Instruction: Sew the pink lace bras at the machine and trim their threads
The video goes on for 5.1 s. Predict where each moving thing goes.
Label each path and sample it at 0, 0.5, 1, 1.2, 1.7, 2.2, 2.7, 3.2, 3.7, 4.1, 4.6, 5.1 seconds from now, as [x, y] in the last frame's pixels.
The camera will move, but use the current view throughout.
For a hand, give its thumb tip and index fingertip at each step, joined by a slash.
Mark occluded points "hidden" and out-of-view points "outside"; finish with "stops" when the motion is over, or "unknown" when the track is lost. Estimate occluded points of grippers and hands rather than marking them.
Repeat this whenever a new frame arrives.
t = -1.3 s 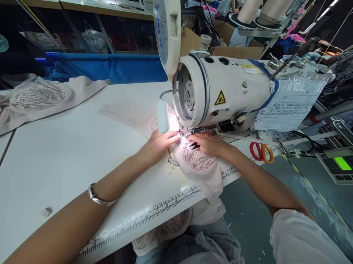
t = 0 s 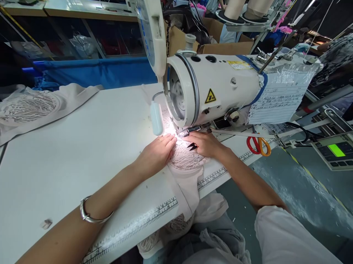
pink lace bra: [175, 141] [172, 138] [170, 137] [169, 135] [166, 135] [167, 134] [165, 133] [161, 133] [158, 132] [153, 131] [146, 125] [142, 115]
left hand: [170, 149]/[178, 141] [179, 153]/[185, 148] [180, 154]/[185, 149] [178, 149]/[180, 151] [175, 149]/[177, 148] [181, 155]/[178, 147] [175, 151]/[177, 145] [177, 151]/[178, 144] [176, 152]/[184, 147] [167, 146]/[181, 143] [165, 140]/[176, 138] [56, 110]/[42, 99]
right hand: [198, 144]/[183, 141] [194, 144]/[183, 143] [192, 143]/[187, 149] [190, 143]/[184, 147] [192, 142]/[182, 145] [192, 143]/[182, 146] [193, 143]/[184, 147] [191, 143]/[185, 148] [192, 143]/[188, 148] [196, 142]/[187, 147] [197, 141]/[187, 146] [200, 143]/[190, 148]

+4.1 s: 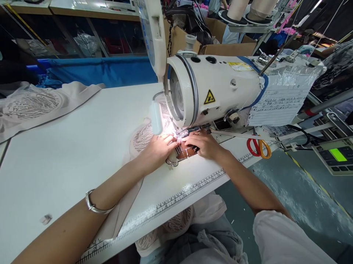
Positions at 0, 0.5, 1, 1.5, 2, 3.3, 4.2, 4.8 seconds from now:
pink lace bra: [153, 131] [146, 124] [142, 115] stops
pink lace bra: [29, 106] [29, 106] [29, 106] outside [158, 218] [173, 186] [178, 189] [172, 201]
black thread snips: [196, 149] [195, 148] [195, 147] [195, 148] [189, 224] hidden [189, 177] [180, 183]
left hand: [167, 146]/[180, 144] [165, 140]/[176, 138] [58, 108]/[45, 96] outside unknown
right hand: [196, 143]/[186, 147] [197, 142]/[186, 147] [200, 143]/[190, 148] [196, 142]/[188, 150] [179, 234]/outside [213, 121]/[207, 121] [174, 181]/[189, 186] [166, 193]/[186, 191]

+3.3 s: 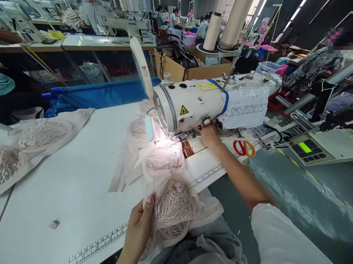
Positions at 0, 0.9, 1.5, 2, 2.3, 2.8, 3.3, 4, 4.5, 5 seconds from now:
pink lace bra: [164, 183] [167, 184] [163, 195] [167, 194] [167, 187] [161, 200] [164, 194] [186, 171] [186, 174] [187, 175]
black thread snips: hidden [178, 175] [171, 181] [175, 186] [178, 177] [162, 207] [174, 190] [195, 158] [181, 144] [182, 149]
left hand: [153, 195]/[155, 210] [156, 193]/[152, 214] [170, 198]/[159, 220] [167, 198]/[157, 219] [164, 199]/[162, 217] [147, 176]/[141, 205] [139, 165]/[135, 161] [184, 176]/[185, 158] [175, 162]/[182, 158] [179, 166]/[178, 152]
right hand: [201, 128]/[196, 128] [164, 178]/[180, 184] [159, 189]/[177, 188] [163, 196]/[182, 192] [167, 181]/[179, 187] [154, 214]/[168, 214] [168, 196]/[179, 199] [195, 157]/[200, 163] [180, 145]/[178, 145] [179, 149]/[179, 151]

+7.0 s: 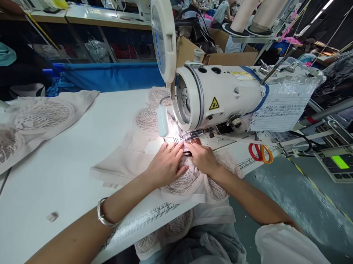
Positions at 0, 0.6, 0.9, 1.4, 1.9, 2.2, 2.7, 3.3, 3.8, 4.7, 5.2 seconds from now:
pink lace bra: [196, 177] [197, 179] [197, 178] [197, 179] [198, 178] [196, 179] [191, 172] [187, 170] [186, 163] [187, 158] [189, 159]
black thread snips: [188, 153] [188, 153] [188, 153] [188, 152] [191, 148] [192, 154] [186, 148] [200, 164] [193, 153] [198, 151] [200, 150]
left hand: [187, 165]/[183, 152] [186, 163]/[183, 148] [186, 163]/[182, 150] [186, 161]/[182, 146] [183, 162]/[186, 152] [178, 166]/[188, 162] [178, 157]/[180, 159] [184, 163]/[182, 159] [185, 161]/[182, 157] [182, 158]/[184, 150] [180, 155]/[184, 150]
right hand: [189, 150]/[184, 144] [192, 152]/[183, 143] [191, 152]/[182, 143] [191, 152]/[183, 142] [193, 149]/[188, 143] [193, 150]/[184, 145] [191, 144]/[185, 147] [194, 159]/[198, 163] [197, 153]/[184, 143] unknown

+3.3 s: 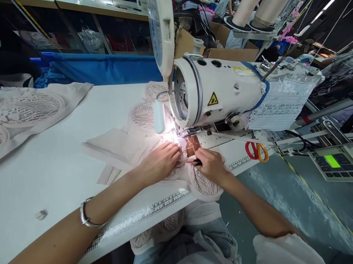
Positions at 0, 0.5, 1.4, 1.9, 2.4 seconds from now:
pink lace bra: [184, 167] [182, 161] [184, 156] stops
black thread snips: [196, 162] [190, 150] [195, 148] [197, 147] [197, 151]
left hand: [181, 160]/[179, 157] [182, 159]/[179, 155] [178, 155]/[180, 147] [177, 153]/[181, 148] [179, 155]/[181, 148]
right hand: [191, 157]/[195, 160] [194, 151]/[182, 140] unknown

